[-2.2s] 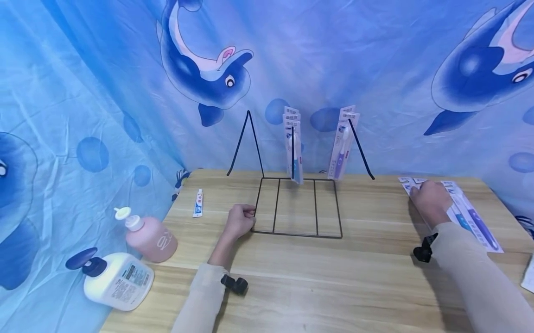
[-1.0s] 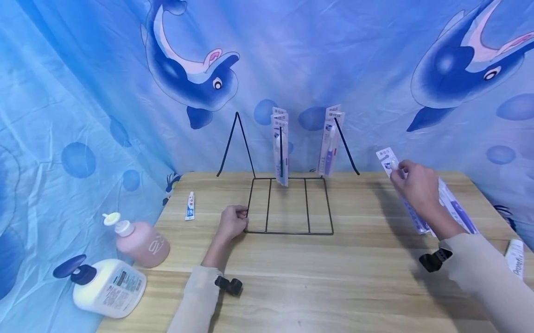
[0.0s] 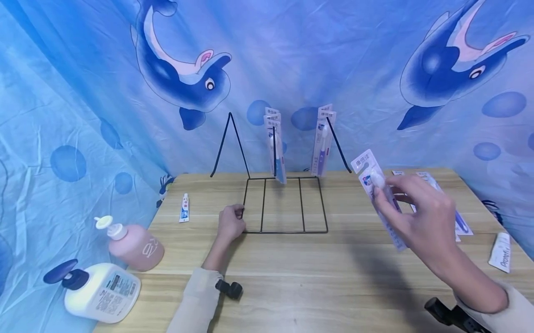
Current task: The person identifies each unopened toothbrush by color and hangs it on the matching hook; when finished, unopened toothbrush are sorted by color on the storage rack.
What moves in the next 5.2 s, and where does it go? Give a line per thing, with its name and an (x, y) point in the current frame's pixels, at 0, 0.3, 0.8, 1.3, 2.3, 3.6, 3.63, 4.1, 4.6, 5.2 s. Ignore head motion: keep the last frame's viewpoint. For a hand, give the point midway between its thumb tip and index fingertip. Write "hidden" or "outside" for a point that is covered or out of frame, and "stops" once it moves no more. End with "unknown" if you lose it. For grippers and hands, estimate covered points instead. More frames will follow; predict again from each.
purple toothbrush in packaging: (381, 201) (372, 205) (366, 204) (353, 191) (334, 166) (321, 146) stops
right hand: (378, 187) (370, 194) (364, 194) (351, 181) (335, 157) (326, 138) (326, 138) (342, 154) (407, 173) (408, 185)

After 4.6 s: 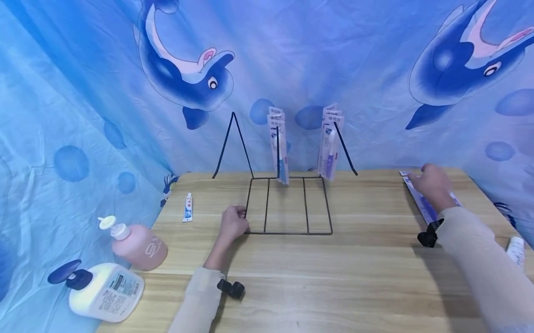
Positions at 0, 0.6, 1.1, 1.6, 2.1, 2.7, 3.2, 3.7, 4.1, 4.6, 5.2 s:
purple toothbrush in packaging: (422, 203) (418, 202) (419, 200) (423, 190) (408, 189) (396, 221) (362, 200) (332, 164) (327, 151) stops
right hand: (416, 174) (416, 186) (415, 180) (416, 163) (396, 164) (379, 195) (356, 182) (336, 153) (331, 143) (330, 141) (379, 158)

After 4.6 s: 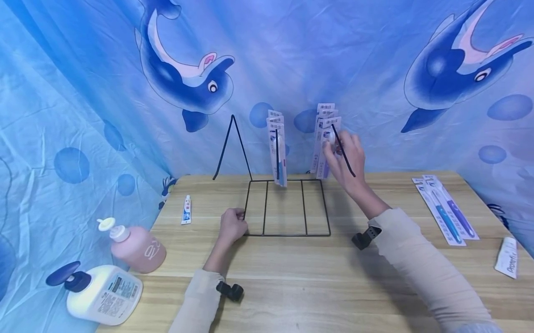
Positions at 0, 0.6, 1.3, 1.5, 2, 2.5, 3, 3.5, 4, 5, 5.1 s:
blue toothbrush in packaging: (440, 213) (440, 213) (440, 213) (432, 207) (433, 207) (437, 204) (440, 190) (414, 185) (348, 196) (296, 198) (297, 198)
right hand: (328, 144) (376, 160) (428, 191) (431, 194) (430, 192) (431, 177) (432, 162) (402, 153) (338, 171) (288, 190) (286, 185)

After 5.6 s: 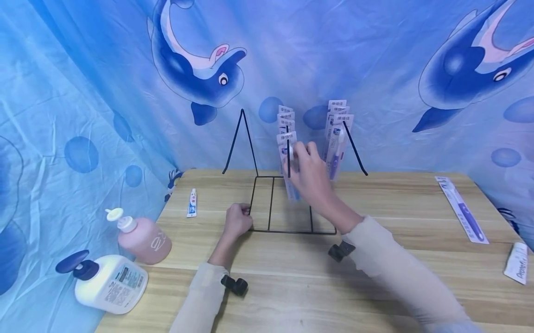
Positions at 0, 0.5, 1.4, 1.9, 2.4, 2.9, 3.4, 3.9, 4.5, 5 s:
blue toothbrush in packaging: (290, 167) (288, 152) stops
purple toothbrush in packaging: (462, 210) (462, 210) (462, 210) (462, 210) (462, 210) (462, 202) (459, 201) (467, 196) (458, 176) (439, 180)
right hand: (285, 158) (284, 141) (288, 150) (382, 179) (449, 181) (452, 193) (458, 192) (463, 182) (444, 153) (414, 160)

